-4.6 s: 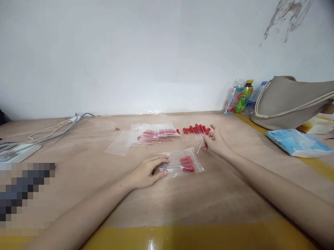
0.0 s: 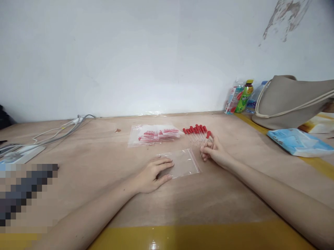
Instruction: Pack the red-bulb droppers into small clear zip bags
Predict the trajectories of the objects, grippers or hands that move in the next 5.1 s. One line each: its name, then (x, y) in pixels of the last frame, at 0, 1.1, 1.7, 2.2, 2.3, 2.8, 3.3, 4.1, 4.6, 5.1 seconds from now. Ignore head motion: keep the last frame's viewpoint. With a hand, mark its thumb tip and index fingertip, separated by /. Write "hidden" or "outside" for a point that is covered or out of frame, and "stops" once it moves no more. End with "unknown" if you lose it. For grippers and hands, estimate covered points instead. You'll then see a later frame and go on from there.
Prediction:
red-bulb dropper: (206, 141) (204, 145) (193, 159) (188, 161) (187, 160) (182, 163) (182, 166) stops
red-bulb dropper: hidden hidden hidden hidden hidden (188, 135) (188, 135) (190, 134) (191, 133) (204, 145)
left hand: (171, 177)/(176, 165) (171, 177)/(176, 164) (171, 176)/(176, 162) (171, 177)/(177, 162) (171, 176)/(177, 162) (170, 175)/(175, 155) (169, 175)/(175, 164) (167, 171)/(174, 163) stops
right hand: (200, 148)/(207, 131) (201, 142)/(208, 137) (197, 161)/(196, 157) (192, 163)/(190, 162) (190, 161)/(190, 161) (191, 165)/(188, 162) (193, 165)/(195, 165) unknown

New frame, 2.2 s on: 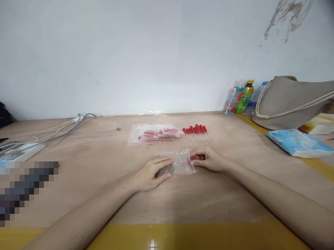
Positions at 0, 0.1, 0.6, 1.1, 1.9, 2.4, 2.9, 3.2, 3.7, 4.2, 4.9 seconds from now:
red-bulb dropper: (188, 160) (186, 160) (181, 162) (182, 165) (184, 165) (184, 165) (184, 165) (184, 165) hidden hidden hidden
red-bulb dropper: hidden hidden (187, 135) (187, 135) (190, 134) (191, 133) (204, 144) (195, 153) (184, 160) (181, 160) (181, 160)
red-bulb dropper: hidden hidden hidden hidden hidden hidden hidden hidden (190, 135) (191, 136) (208, 142)
left hand: (170, 175)/(176, 162) (170, 175)/(177, 161) (169, 174)/(175, 154) (169, 174)/(175, 163) (167, 170)/(174, 163) (167, 171)/(174, 162) (167, 170)/(174, 162) (166, 171)/(172, 157) (167, 171)/(172, 157) (168, 170)/(174, 160) (168, 170)/(174, 161)

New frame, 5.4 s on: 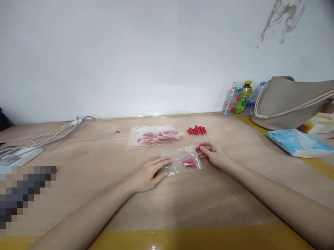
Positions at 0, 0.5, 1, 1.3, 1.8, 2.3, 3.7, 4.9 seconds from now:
red-bulb dropper: (190, 152) (181, 160) (181, 160) (181, 160) (181, 160) hidden hidden hidden
red-bulb dropper: hidden (192, 136) (192, 136) (192, 136) (207, 144) (184, 157) (182, 159) hidden
red-bulb dropper: hidden hidden hidden hidden hidden (193, 135) (192, 133) (189, 154)
right hand: (198, 148)/(201, 146) (193, 155)/(191, 157) (190, 135)/(191, 135) (189, 134)/(190, 136) (204, 140)/(212, 136) (194, 155)/(192, 154) (193, 133)/(194, 133) (195, 155)/(194, 153)

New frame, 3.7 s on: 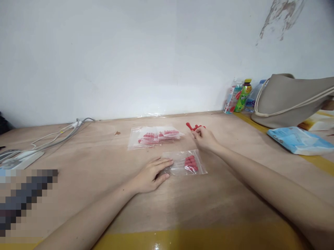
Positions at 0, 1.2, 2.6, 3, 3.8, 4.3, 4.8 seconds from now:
clear zip bag: (185, 162) (184, 162) (183, 162) (186, 163) (189, 127) (179, 134) (179, 134)
red-bulb dropper: (193, 133) (190, 154) (182, 157) (183, 159) hidden hidden hidden
left hand: (168, 175)/(176, 163) (168, 175)/(176, 162) (168, 175)/(176, 163) (168, 175)/(177, 164) (131, 140)/(127, 141) unknown
right hand: (194, 133)/(195, 133) (196, 155)/(195, 153) (191, 156)/(188, 157) (190, 154)/(194, 156) (196, 125)/(195, 124) (185, 141)/(188, 143) (191, 151)/(194, 151)

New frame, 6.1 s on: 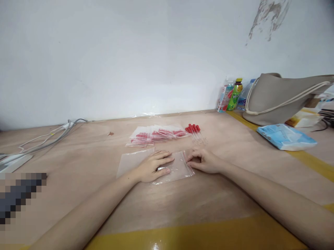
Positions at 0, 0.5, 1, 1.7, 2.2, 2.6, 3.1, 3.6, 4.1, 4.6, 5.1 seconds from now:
clear zip bag: (172, 167) (173, 164) (179, 162) stops
red-bulb dropper: hidden hidden (200, 133) (196, 130) (202, 144) (189, 153) (178, 164) stops
red-bulb dropper: hidden hidden hidden hidden hidden hidden (199, 133) (200, 132) (195, 133) (203, 146) (189, 154)
left hand: (170, 171)/(175, 159) (169, 168)/(172, 159) (166, 169)/(170, 161) (164, 168)/(170, 161) (166, 169)/(171, 159) (168, 173)/(171, 157) (168, 174)/(171, 158) (168, 173)/(167, 164) (168, 173)/(172, 163) (168, 173)/(172, 161) (168, 173)/(170, 154)
right hand: (188, 164)/(187, 164) (191, 167)/(181, 167) (194, 143)/(193, 145) (193, 121)/(193, 122) (207, 135)/(211, 134) (197, 151)/(200, 149) (191, 163)/(191, 162) (196, 132)/(198, 132) (191, 130)/(194, 132) (200, 143)/(208, 138) (194, 155)/(194, 152)

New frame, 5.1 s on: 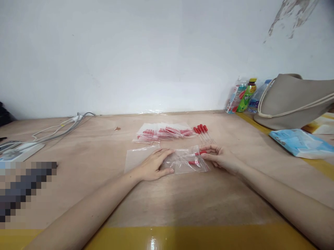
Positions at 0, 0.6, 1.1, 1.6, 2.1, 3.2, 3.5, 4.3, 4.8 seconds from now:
red-bulb dropper: (196, 154) (186, 162) stops
red-bulb dropper: hidden (208, 134) (207, 132) (203, 131) (213, 145) (185, 160) stops
red-bulb dropper: hidden hidden hidden hidden (208, 134) (208, 134) (208, 133) (209, 140) (209, 145)
left hand: (173, 172)/(175, 152) (173, 171)/(176, 152) (173, 171)/(177, 160) (173, 172)/(177, 160) (173, 171)/(178, 160) (173, 171)/(176, 156) (173, 171)/(176, 156) (172, 168)/(177, 158) (173, 167)/(177, 155)
right hand: (200, 155)/(201, 152) (198, 162)/(196, 164) (204, 134)/(206, 134) (201, 129)/(204, 132) (208, 142)/(217, 133) (202, 148)/(200, 147) (203, 136)/(205, 137) unknown

